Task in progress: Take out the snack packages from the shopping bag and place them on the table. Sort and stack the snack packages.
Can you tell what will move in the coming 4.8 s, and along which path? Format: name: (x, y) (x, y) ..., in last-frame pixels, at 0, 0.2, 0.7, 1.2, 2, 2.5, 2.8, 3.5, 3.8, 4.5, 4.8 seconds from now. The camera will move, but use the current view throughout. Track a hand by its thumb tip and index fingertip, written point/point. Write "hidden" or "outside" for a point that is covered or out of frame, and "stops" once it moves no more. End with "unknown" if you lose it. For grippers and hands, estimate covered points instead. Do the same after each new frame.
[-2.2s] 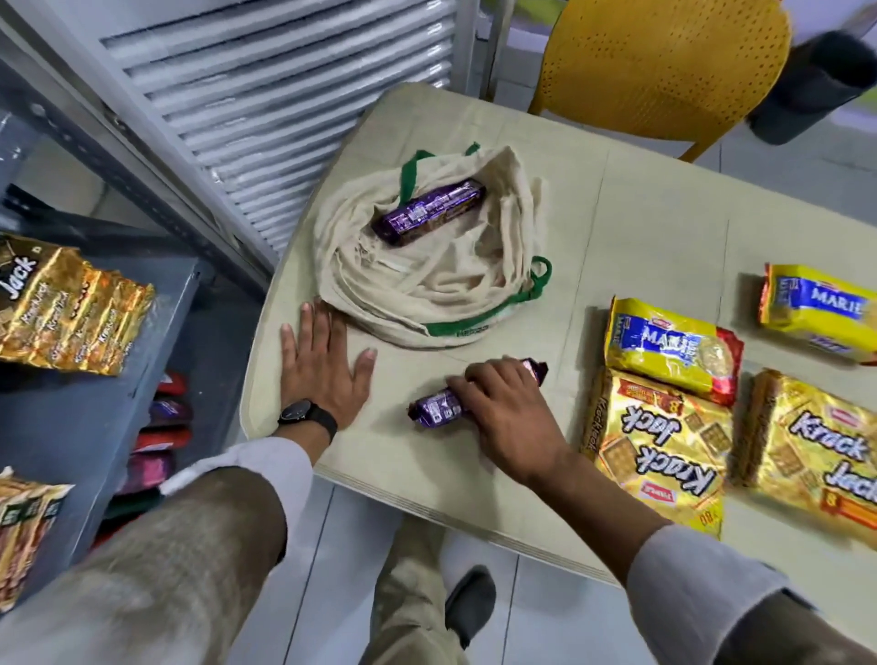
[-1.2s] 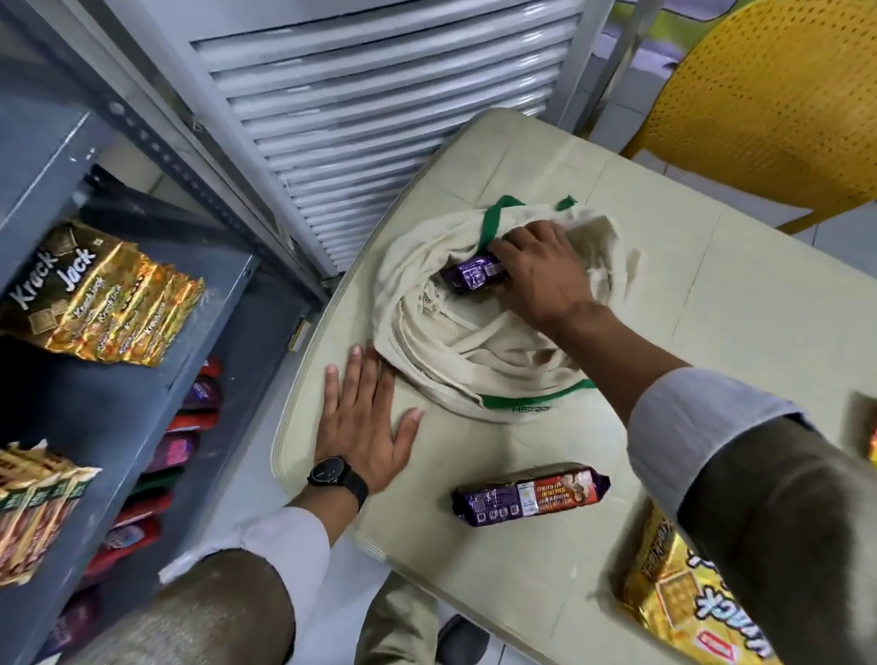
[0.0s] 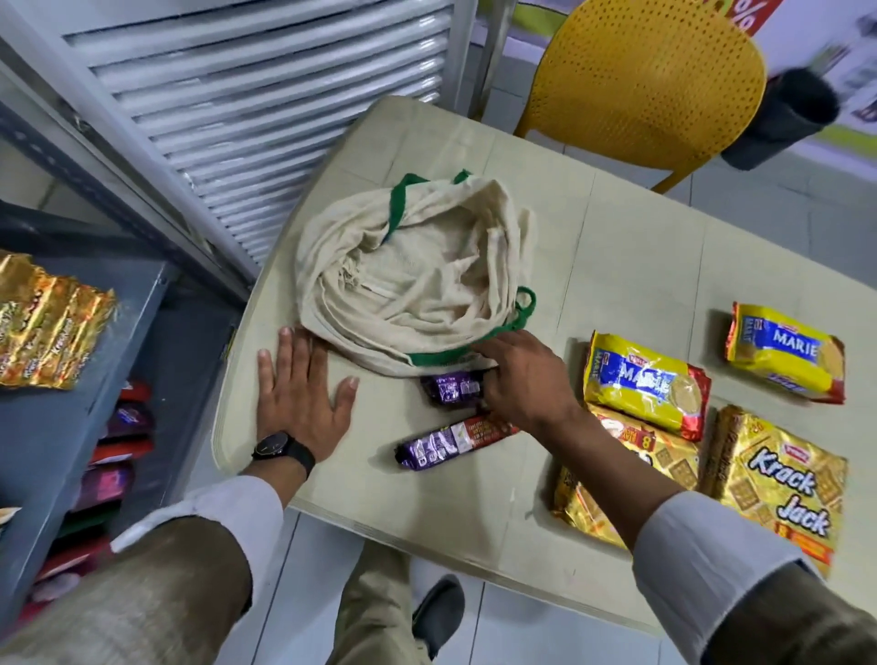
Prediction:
cream cloth bag with green handles: (415, 274) (415, 274) (412, 267) (420, 197) (402, 193) stops
gold Krack Jack biscuit pack: (623, 477) (623, 477) (623, 477) (623, 477) (666, 502) (670, 503) (665, 506) (636, 495) (624, 497) (620, 493) (657, 506)
left hand: (346, 376)/(309, 343) (341, 379)/(315, 347) (356, 267)/(337, 248) (370, 261)/(341, 222) (621, 447)/(610, 461) (619, 442)/(613, 468) (627, 433)/(619, 463) (581, 457)/(539, 458) (582, 448)/(565, 465) (570, 484)/(547, 491) (617, 486)/(593, 470)
right hand: (494, 375)/(476, 350) (513, 287)/(520, 269) (476, 228)/(487, 228) (507, 241)/(517, 213) (707, 529)/(700, 497) (711, 528)/(702, 502) (697, 536)/(684, 502) (687, 511)/(685, 474) (679, 538)/(663, 506) (678, 483)/(662, 463) (723, 520)/(686, 490)

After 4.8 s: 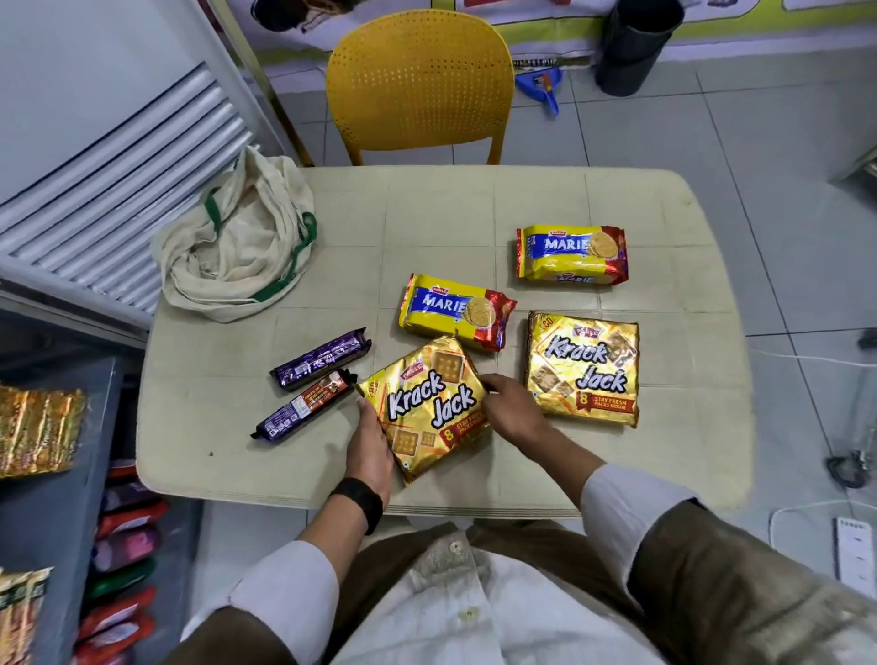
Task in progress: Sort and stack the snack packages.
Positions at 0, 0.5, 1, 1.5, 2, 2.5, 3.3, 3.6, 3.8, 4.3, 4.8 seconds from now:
gold Krack Jack biscuit pack: (428, 404) (599, 356) (595, 360) (651, 353) stops
gold Krack Jack biscuit pack: (582, 367) (582, 367) (579, 414) (630, 405) (585, 346) stops
yellow Marie biscuit pack: (456, 311) (456, 311) (456, 311) (456, 311) (456, 311) (456, 311) (456, 311) (456, 311) (456, 311) (480, 318) (474, 321)
yellow Marie biscuit pack: (571, 255) (571, 255) (571, 255) (571, 255) (571, 255) (574, 252) (474, 274) (459, 293) (459, 296) (483, 282) (478, 288)
left hand: (369, 396)/(385, 395) (545, 308)/(543, 322) (543, 327)/(563, 337) (603, 318)/(617, 343) (525, 213)/(521, 233) (539, 213)/(533, 241) (418, 226)/(450, 267) (404, 244)/(432, 276) (400, 262)/(430, 287) (438, 263)/(461, 285) (276, 373)/(281, 369)
right hand: (486, 399)/(471, 387) (653, 399)/(630, 377) (654, 375)/(633, 377) (710, 372)/(686, 372) (629, 248)/(630, 240) (617, 228)/(613, 245) (519, 277)/(507, 269) (504, 296)/(499, 291) (504, 298)/(492, 302) (530, 280)/(521, 282) (400, 343)/(399, 338)

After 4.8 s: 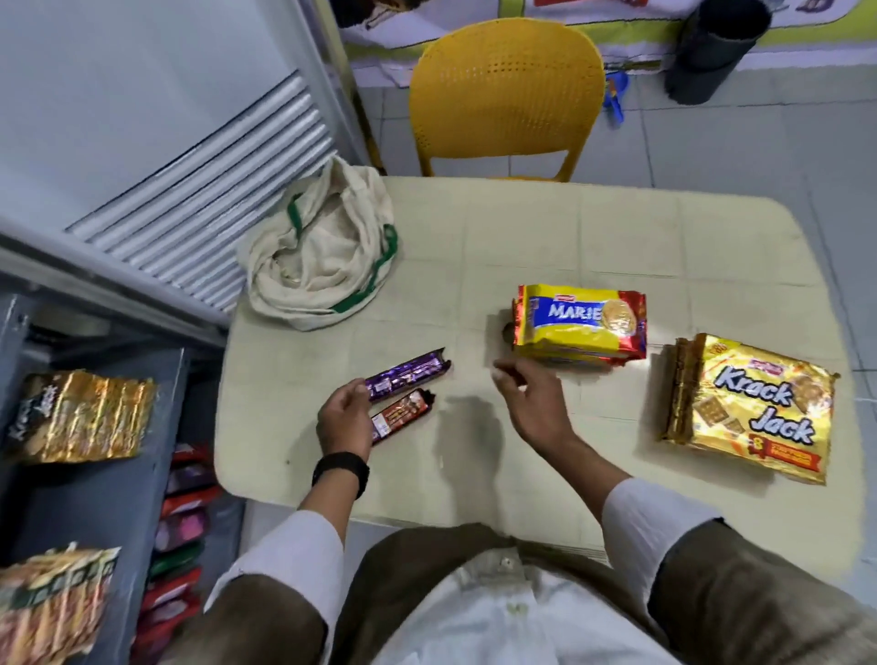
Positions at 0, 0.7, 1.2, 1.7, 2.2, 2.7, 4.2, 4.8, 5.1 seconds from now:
purple Hide & Seek biscuit pack: (391, 418) (380, 418) (394, 384) (389, 368) (394, 374) (393, 371) (385, 362) (399, 373) (405, 336)
purple Hide & Seek biscuit pack: (404, 374) (404, 374) (404, 374) (404, 374) (404, 374) (404, 374) (404, 374) (409, 361) (411, 355)
left hand: (368, 392)/(370, 386) (333, 423)/(343, 427) (355, 400)/(351, 396) (353, 399)/(349, 387) (359, 407)/(353, 395) (345, 409)/(353, 401) (338, 393)/(364, 394) (346, 378)/(369, 386) (361, 338)/(377, 348)
right hand: (500, 375)/(497, 369) (426, 389)/(429, 405) (441, 365)/(445, 370) (442, 377)/(438, 363) (438, 358)/(447, 352) (446, 368)/(442, 354) (409, 330)/(413, 324) (434, 357)/(432, 357) (441, 324)/(436, 324)

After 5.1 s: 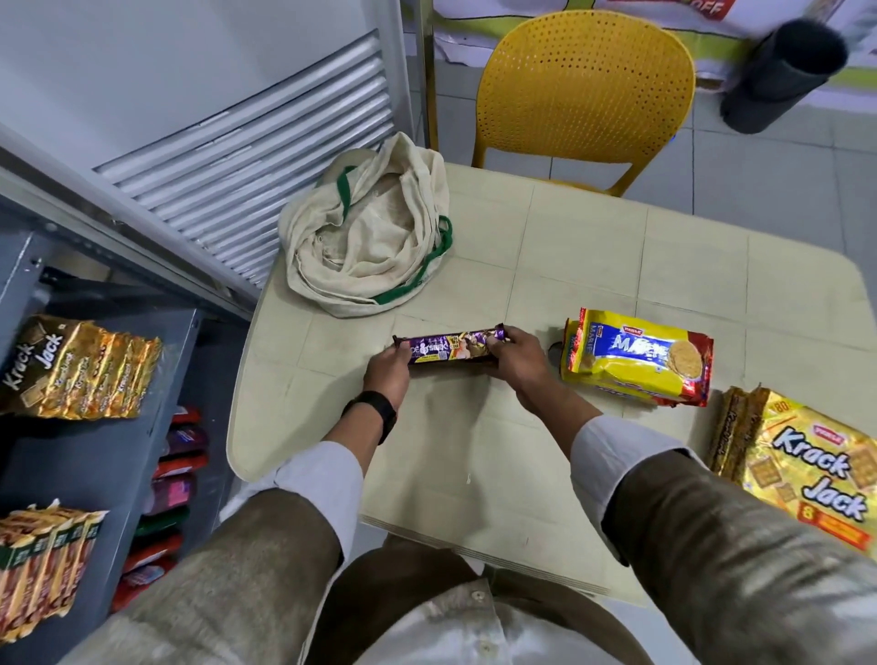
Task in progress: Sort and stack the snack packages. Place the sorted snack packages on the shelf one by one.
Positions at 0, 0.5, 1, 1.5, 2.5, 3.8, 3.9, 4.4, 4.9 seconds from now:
purple Hide & Seek biscuit pack: (451, 346) (459, 324) stops
purple Hide & Seek biscuit pack: (452, 365) (458, 342) stops
gold Krack Jack biscuit pack: (818, 466) (818, 466) (818, 466) (818, 466) (847, 509) outside outside outside outside
gold Krack Jack biscuit pack: (728, 433) (728, 433) (728, 433) (728, 433) (809, 568) outside outside outside outside
left hand: (403, 340)/(418, 353) (408, 315)/(418, 329) (504, 412)/(495, 390) (767, 480)/(742, 447) (794, 496)/(789, 477) outside outside outside outside
right hand: (490, 338)/(484, 336) (495, 315)/(508, 316) (582, 431)/(587, 405) (867, 541)/(871, 518) outside outside outside outside outside

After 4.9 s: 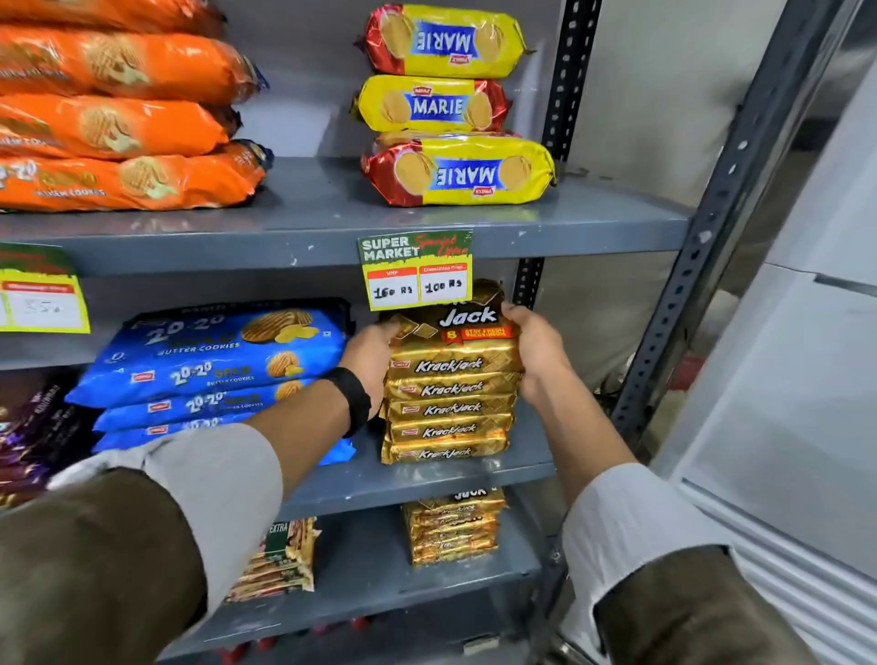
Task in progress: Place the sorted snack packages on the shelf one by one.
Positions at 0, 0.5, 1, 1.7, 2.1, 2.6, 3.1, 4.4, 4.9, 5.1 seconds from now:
yellow Marie biscuit pack: hidden hidden hidden hidden hidden hidden hidden outside (405, 61) (457, 67)
left hand: (401, 322)/(411, 330) (383, 342)/(362, 349) outside unknown
right hand: (501, 313)/(493, 315) (547, 321)/(549, 325) unknown

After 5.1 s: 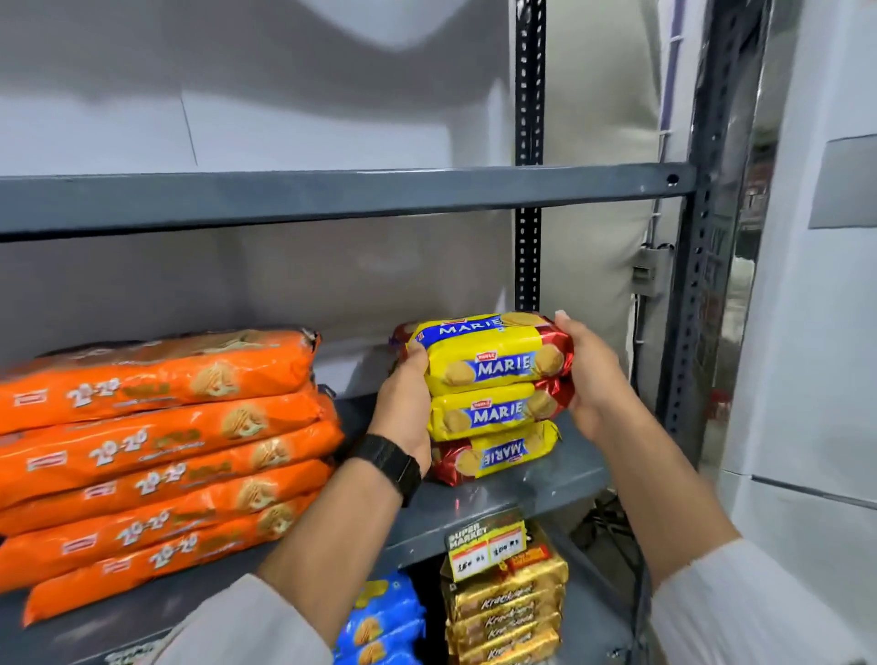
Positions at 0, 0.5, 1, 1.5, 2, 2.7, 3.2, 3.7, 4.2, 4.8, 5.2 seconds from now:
yellow Marie biscuit pack: (496, 410) (494, 414) (474, 402) (474, 402) (474, 402) (474, 402) (474, 402) (474, 402) (474, 402) hidden hidden
yellow Marie biscuit pack: (491, 350) (483, 363) (472, 346) (472, 346) (472, 346) (472, 346) (472, 346) (472, 346) (472, 346) hidden hidden
left hand: (417, 343)/(448, 352) (426, 351)/(449, 364) (488, 405)/(464, 365) unknown
right hand: (552, 316)/(527, 334) (537, 329)/(516, 350) (686, 377)/(665, 369) unknown

